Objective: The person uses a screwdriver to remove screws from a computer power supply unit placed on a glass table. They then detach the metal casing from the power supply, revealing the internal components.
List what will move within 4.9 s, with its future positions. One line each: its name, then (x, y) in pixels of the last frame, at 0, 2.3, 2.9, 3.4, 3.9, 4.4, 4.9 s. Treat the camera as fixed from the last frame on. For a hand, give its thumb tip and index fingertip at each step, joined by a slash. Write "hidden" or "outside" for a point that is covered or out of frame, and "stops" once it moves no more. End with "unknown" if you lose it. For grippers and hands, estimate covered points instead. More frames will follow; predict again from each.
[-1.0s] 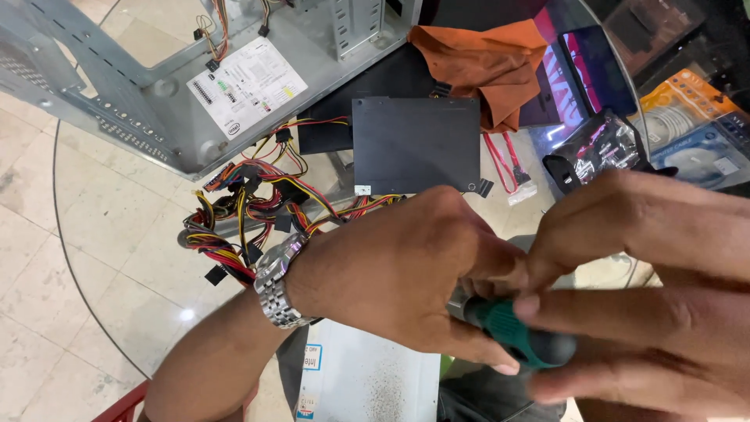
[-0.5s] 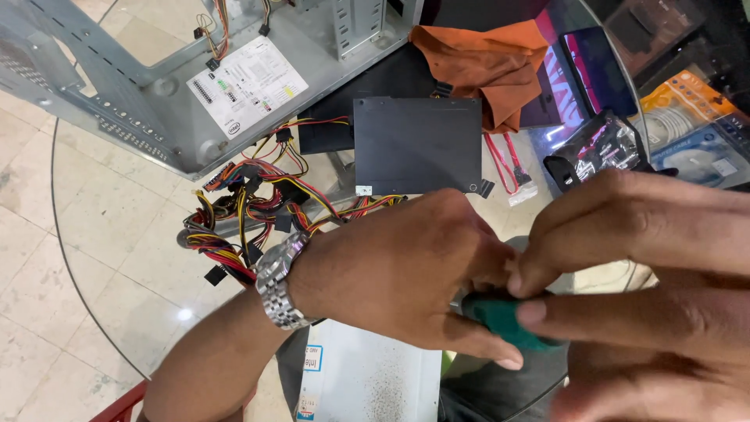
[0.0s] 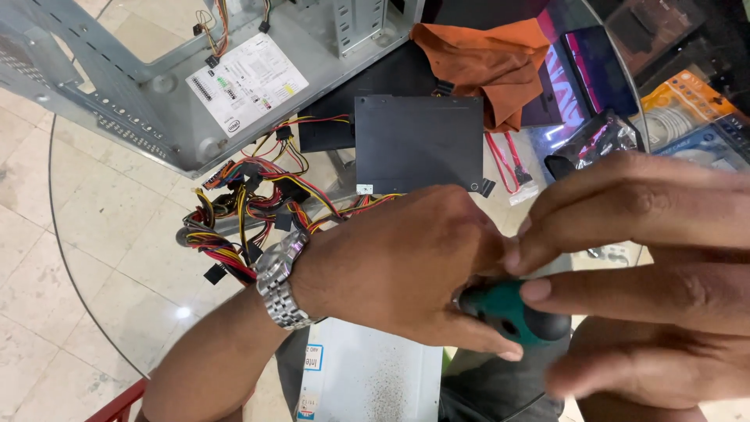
green and black screwdriver: (504, 307) (497, 322) (505, 320) (479, 276) (477, 267) (463, 257) (448, 282)
silver power supply unit with cables: (373, 358) (373, 358) (373, 358) (373, 358) (368, 366) (373, 358) (325, 392)
left hand: (515, 349)/(466, 288) (506, 361)/(503, 319) (513, 361)/(468, 301) (485, 327)/(438, 282) (481, 311)/(438, 274) (472, 301)/(427, 267) (455, 339)/(404, 289)

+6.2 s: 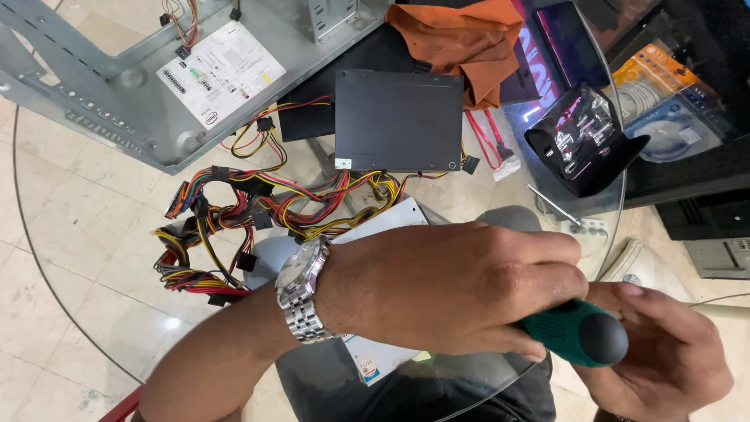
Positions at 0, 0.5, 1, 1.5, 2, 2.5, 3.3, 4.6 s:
green and black screwdriver: (560, 328) (579, 348) (584, 327) (571, 367) (570, 352) (584, 350) (577, 351) (584, 332)
left hand: (532, 368)/(553, 313) (554, 371)/(545, 330) (546, 354)/(515, 327) (528, 369)/(527, 345) (536, 372)/(534, 330) (548, 365)/(536, 330) (559, 369)/(550, 319) (545, 365)/(538, 308)
right hand: (575, 349)/(637, 294) (599, 356)/(631, 316) (553, 336)/(625, 310) (577, 409)/(601, 351) (608, 385)/(626, 325) (643, 392)/(625, 339) (615, 378)/(669, 335) (603, 376)/(670, 322)

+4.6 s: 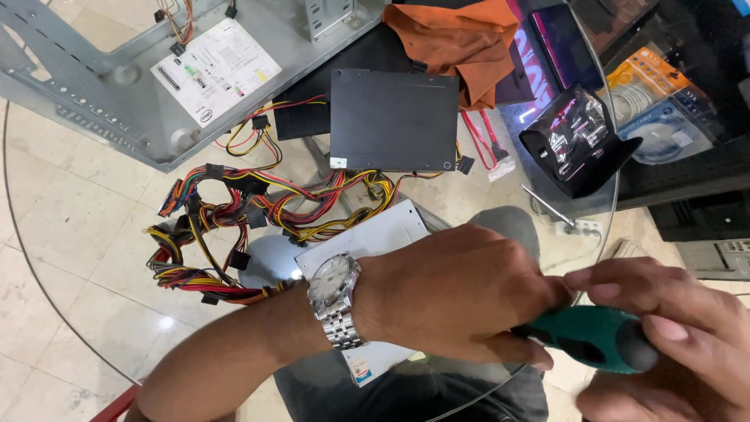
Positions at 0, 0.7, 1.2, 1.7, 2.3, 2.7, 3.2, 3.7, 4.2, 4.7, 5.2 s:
green and black screwdriver: (580, 334) (600, 332) (582, 341) (467, 421) (467, 421) (467, 421) (503, 419) outside outside outside (585, 385)
silver power supply unit with cables: (384, 293) (384, 293) (384, 293) (384, 293) (384, 293) (384, 293) (384, 293) (384, 293) (384, 293) (411, 310) (463, 298)
left hand: (542, 366)/(536, 309) (528, 339)/(555, 315) (535, 322)/(556, 317) (515, 287)/(528, 290) (514, 279)/(532, 286) (534, 284)/(552, 280) (583, 390)/(580, 374) outside (408, 418)/(402, 311) (409, 396)/(400, 306) (490, 377)/(446, 299)
right hand: (600, 378)/(666, 324) (683, 381)/(656, 310) (688, 368)/(681, 325) (586, 246)/(569, 227) (661, 332)/(657, 329) (489, 413)/(477, 398) outside/(494, 421) outside outside outside (545, 414)/(512, 400)

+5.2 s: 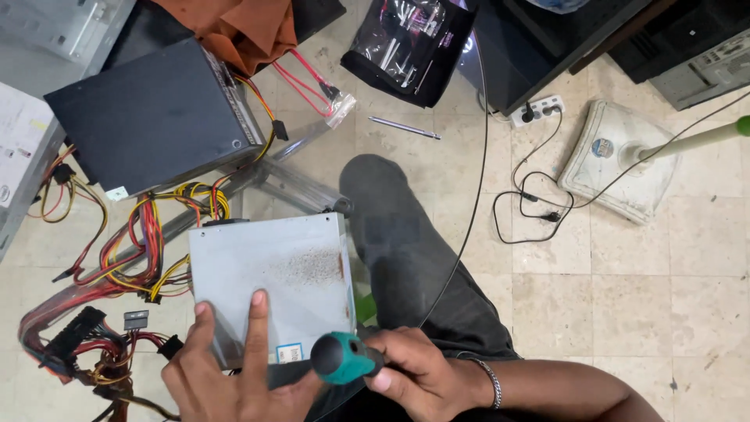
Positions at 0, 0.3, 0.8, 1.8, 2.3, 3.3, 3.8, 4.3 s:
green and black screwdriver: (349, 359) (332, 353) (309, 363) (365, 324) (279, 353) (308, 363) hidden hidden
silver power supply unit with cables: (272, 291) (278, 274) (252, 279) (247, 268) (248, 269) (196, 266) stops
left hand: (334, 355)/(259, 297) (323, 347)/(254, 299) (288, 384)/(229, 309) (311, 344)/(331, 266) (313, 342)/(333, 265) outside/(263, 315) (235, 414)/(276, 338) outside/(278, 349)
right hand: (377, 379)/(362, 369) (372, 358)/(362, 349) (402, 340)/(374, 315) (415, 324)/(403, 296) (368, 325)/(368, 303) (437, 307)/(445, 267) (301, 373)/(323, 301) outside/(250, 379)

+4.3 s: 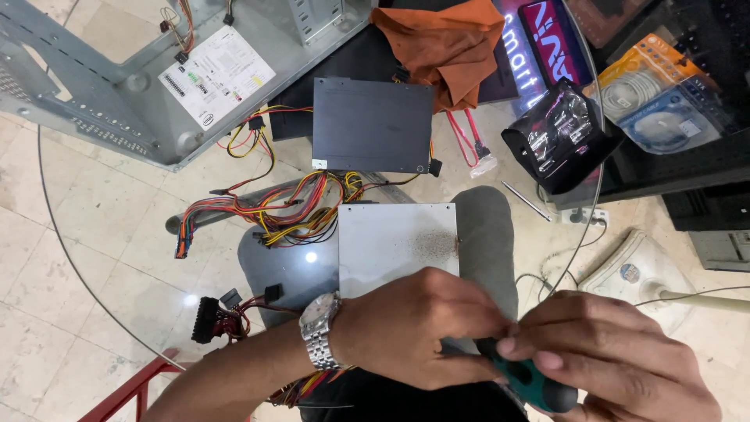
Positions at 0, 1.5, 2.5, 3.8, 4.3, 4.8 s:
green and black screwdriver: (521, 373) (521, 346) (529, 335) (550, 351) (544, 356) (572, 346)
left hand: (506, 383)/(512, 341) (514, 366)/(519, 325) (522, 361)/(525, 322) (524, 361)/(528, 338) (527, 372)/(544, 341) (456, 332)/(479, 319)
right hand: (551, 408)/(540, 354) (553, 388)/(556, 350) (555, 389)/(565, 314) (582, 392)/(568, 312) (527, 379)/(582, 352) (542, 366)/(631, 335)

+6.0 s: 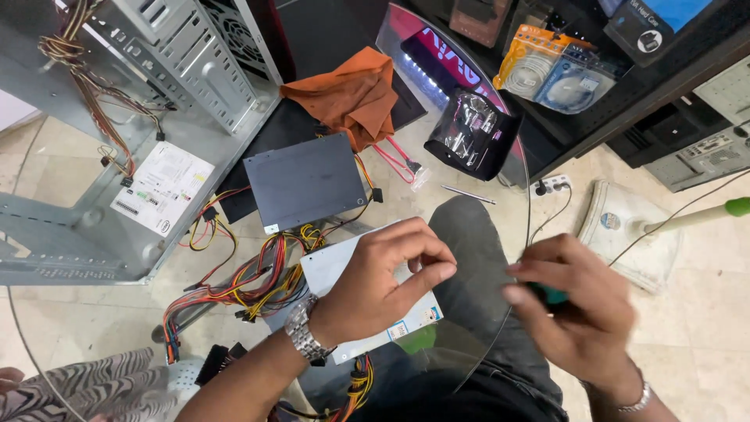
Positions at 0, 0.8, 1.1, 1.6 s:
green and black screwdriver: (546, 292) (467, 236) (448, 232) (456, 225)
left hand: (452, 266)/(450, 272) (420, 225)/(430, 226) (403, 257)/(405, 241) (382, 374)/(392, 253)
right hand: (513, 288)/(519, 274) (438, 227)/(442, 230) (437, 231)/(437, 226) (444, 219)/(441, 215)

